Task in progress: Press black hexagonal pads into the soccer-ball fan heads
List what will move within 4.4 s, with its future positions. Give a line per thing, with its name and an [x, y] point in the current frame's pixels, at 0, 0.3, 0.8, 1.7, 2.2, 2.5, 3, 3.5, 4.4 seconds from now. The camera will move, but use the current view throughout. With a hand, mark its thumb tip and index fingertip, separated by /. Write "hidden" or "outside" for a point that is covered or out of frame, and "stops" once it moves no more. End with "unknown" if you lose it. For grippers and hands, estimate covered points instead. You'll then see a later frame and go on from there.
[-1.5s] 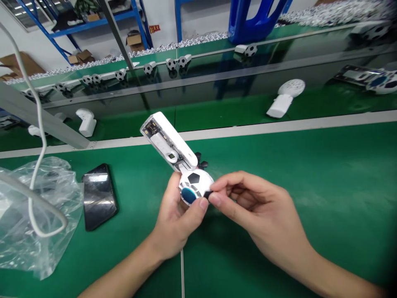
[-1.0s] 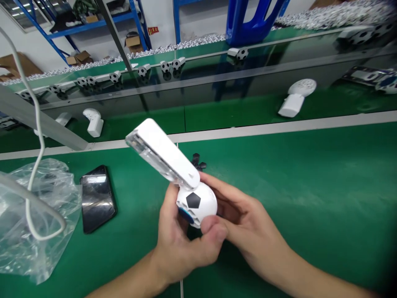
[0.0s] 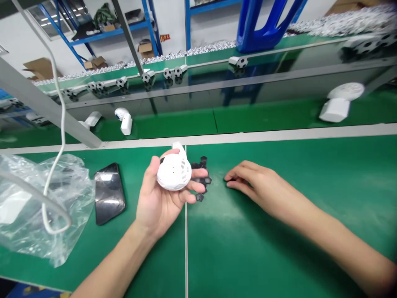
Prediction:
white soccer-ball folding fan: [174, 168] [172, 168] [190, 173] [195, 181] [200, 183] [200, 183] [202, 189] [184, 165] [196, 186]
small black pad: hidden hidden [187, 169] [205, 186] [211, 187] [212, 189] [212, 202] hidden hidden
small black pad: [226, 180] [231, 199] [233, 196] [219, 205] [220, 208] [210, 194] [195, 174] [182, 157] [187, 173]
left hand: [164, 150]/[180, 147] [159, 160]/[173, 141] [208, 188]/[191, 153] [210, 204]/[203, 167] [219, 209]/[213, 171] [219, 214]/[216, 173] [242, 237]/[217, 179] [199, 169]/[185, 164] [196, 192]/[190, 156]
right hand: [230, 179]/[226, 182] [238, 207]/[223, 200] [249, 218]/[232, 207] [220, 207]/[225, 206] [214, 213]/[211, 168] [211, 217]/[210, 169] [209, 221]/[209, 175] [214, 183]/[207, 178] [244, 214]/[230, 211]

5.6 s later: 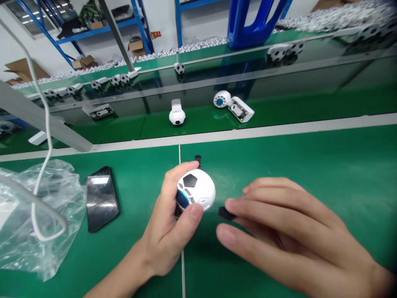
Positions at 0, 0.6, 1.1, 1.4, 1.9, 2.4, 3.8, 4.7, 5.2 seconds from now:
white soccer-ball folding fan: [195, 190] [203, 198] [208, 220] [208, 222] [185, 207] [195, 211] [208, 217] [210, 217] [192, 100]
small black pad: [190, 180] [201, 188] [206, 210] [207, 212] [169, 170] hidden hidden hidden hidden
small black pad: [226, 213] [218, 212] [201, 201] [192, 196] [180, 189] [188, 180] [207, 181] [212, 186] hidden
small black pad: hidden hidden hidden hidden hidden [213, 186] [212, 203] hidden hidden
left hand: [196, 203]/[197, 166] [214, 216]/[212, 171] unknown
right hand: [229, 219]/[211, 232] [211, 216]/[219, 188] [206, 242]/[201, 188] [210, 236]/[200, 181] [211, 178]/[201, 174] [214, 186]/[208, 187] [208, 209]/[216, 188] [201, 203]/[194, 184] [200, 106]/[200, 99]

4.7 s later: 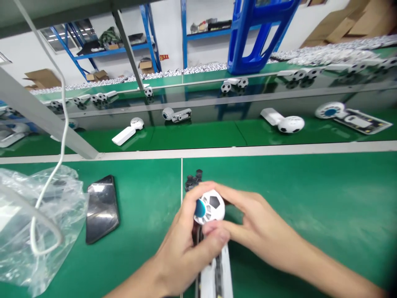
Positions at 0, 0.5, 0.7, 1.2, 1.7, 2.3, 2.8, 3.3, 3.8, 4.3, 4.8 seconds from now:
white soccer-ball folding fan: [212, 232] [198, 123] [215, 113] stops
white soccer-ball folding fan: [177, 115] [177, 115] [178, 114] [167, 149] [173, 185] [193, 179] [203, 186] [215, 190] [220, 194] [222, 200] [172, 174]
small black pad: hidden hidden hidden hidden hidden [226, 201] hidden hidden hidden hidden [167, 175]
left hand: [218, 227]/[206, 185] [196, 206]/[203, 197] [194, 204]/[202, 198] [173, 184]/[156, 152] [184, 186]/[191, 183] [199, 194]/[199, 185] [212, 213]/[212, 188] [217, 219]/[219, 192] [225, 235]/[226, 205] [230, 233]/[223, 206] [186, 178]/[179, 172]
right hand: [203, 217]/[196, 198] [202, 123]/[203, 117] [188, 121]/[189, 114] [178, 149]/[183, 147] [217, 188]/[207, 183] [240, 215]/[224, 208] [228, 218]/[222, 210] [216, 225]/[216, 202] [209, 229]/[201, 209] [207, 230]/[204, 224] [210, 207]/[200, 201]

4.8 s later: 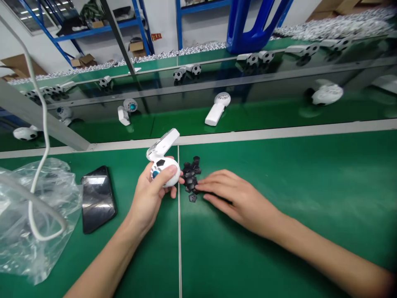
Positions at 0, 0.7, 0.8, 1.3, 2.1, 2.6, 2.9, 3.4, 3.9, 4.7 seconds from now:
white soccer-ball folding fan: [164, 161] [172, 169] [176, 172] [179, 181] [189, 175] [193, 177] [194, 178] [197, 188] [193, 183] [172, 170]
small black pad: hidden [204, 188] [204, 188] [214, 211] [215, 215] [214, 215] [216, 217] hidden hidden [166, 167]
left hand: [181, 165]/[174, 159] [160, 153]/[162, 148] [160, 155]/[177, 157] [180, 196]/[187, 180] [211, 219]/[222, 191] [216, 220]/[228, 192] [218, 224]/[226, 198] [241, 246]/[232, 226] [232, 231]/[225, 209] [183, 175]/[169, 157]
right hand: [208, 193]/[197, 188] [211, 196]/[207, 201] [213, 197]/[206, 201] [229, 220]/[207, 221] [221, 215]/[218, 213] [215, 219]/[210, 206] [208, 228]/[201, 171] [207, 236]/[200, 188] [203, 223]/[192, 181] [207, 188]/[202, 192]

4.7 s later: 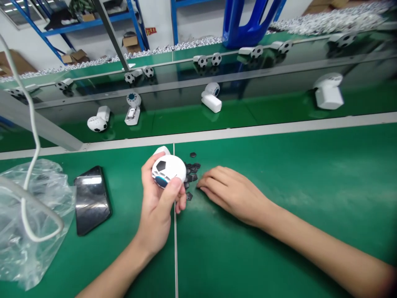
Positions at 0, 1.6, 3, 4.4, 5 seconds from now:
white soccer-ball folding fan: [167, 168] [188, 182] [173, 184] [215, 243] [206, 217]
small black pad: [161, 166] [191, 194] hidden hidden hidden
small black pad: [198, 187] [212, 211] [155, 165] [211, 263] hidden
small black pad: hidden hidden [239, 207] [236, 291] [183, 180]
left hand: [178, 173]/[165, 156] [216, 219]/[185, 167] [173, 182]/[162, 148] [253, 288]/[226, 232] [198, 188]/[188, 168]
right hand: [203, 186]/[198, 190] [210, 200]/[199, 156] [269, 230]/[234, 225] outside/[207, 216] [206, 168]/[196, 159]

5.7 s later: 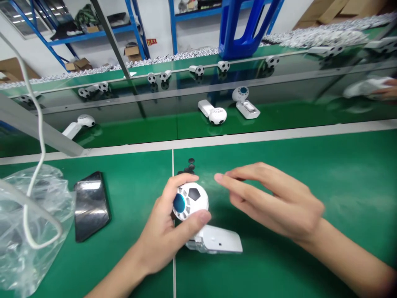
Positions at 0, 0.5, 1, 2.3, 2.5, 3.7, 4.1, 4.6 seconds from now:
white soccer-ball folding fan: [200, 219] [202, 220] [200, 212] [203, 214] [202, 215] [240, 92] stops
white soccer-ball folding fan: [246, 103] [246, 103] [246, 103] [246, 103] [246, 103] hidden [252, 148] [177, 180]
small black pad: hidden [222, 213] [206, 214] hidden hidden hidden hidden hidden
left hand: [206, 212]/[198, 182] [203, 217]/[205, 183] [201, 212]/[201, 178] [208, 219]/[204, 181] [217, 223]/[207, 183] [192, 196]/[204, 188] [201, 211]/[183, 162] [185, 189]/[192, 180]
right hand: [236, 180]/[217, 182] [250, 230]/[222, 229] [205, 213]/[215, 223] [188, 218]/[190, 206] [192, 218]/[184, 208] unknown

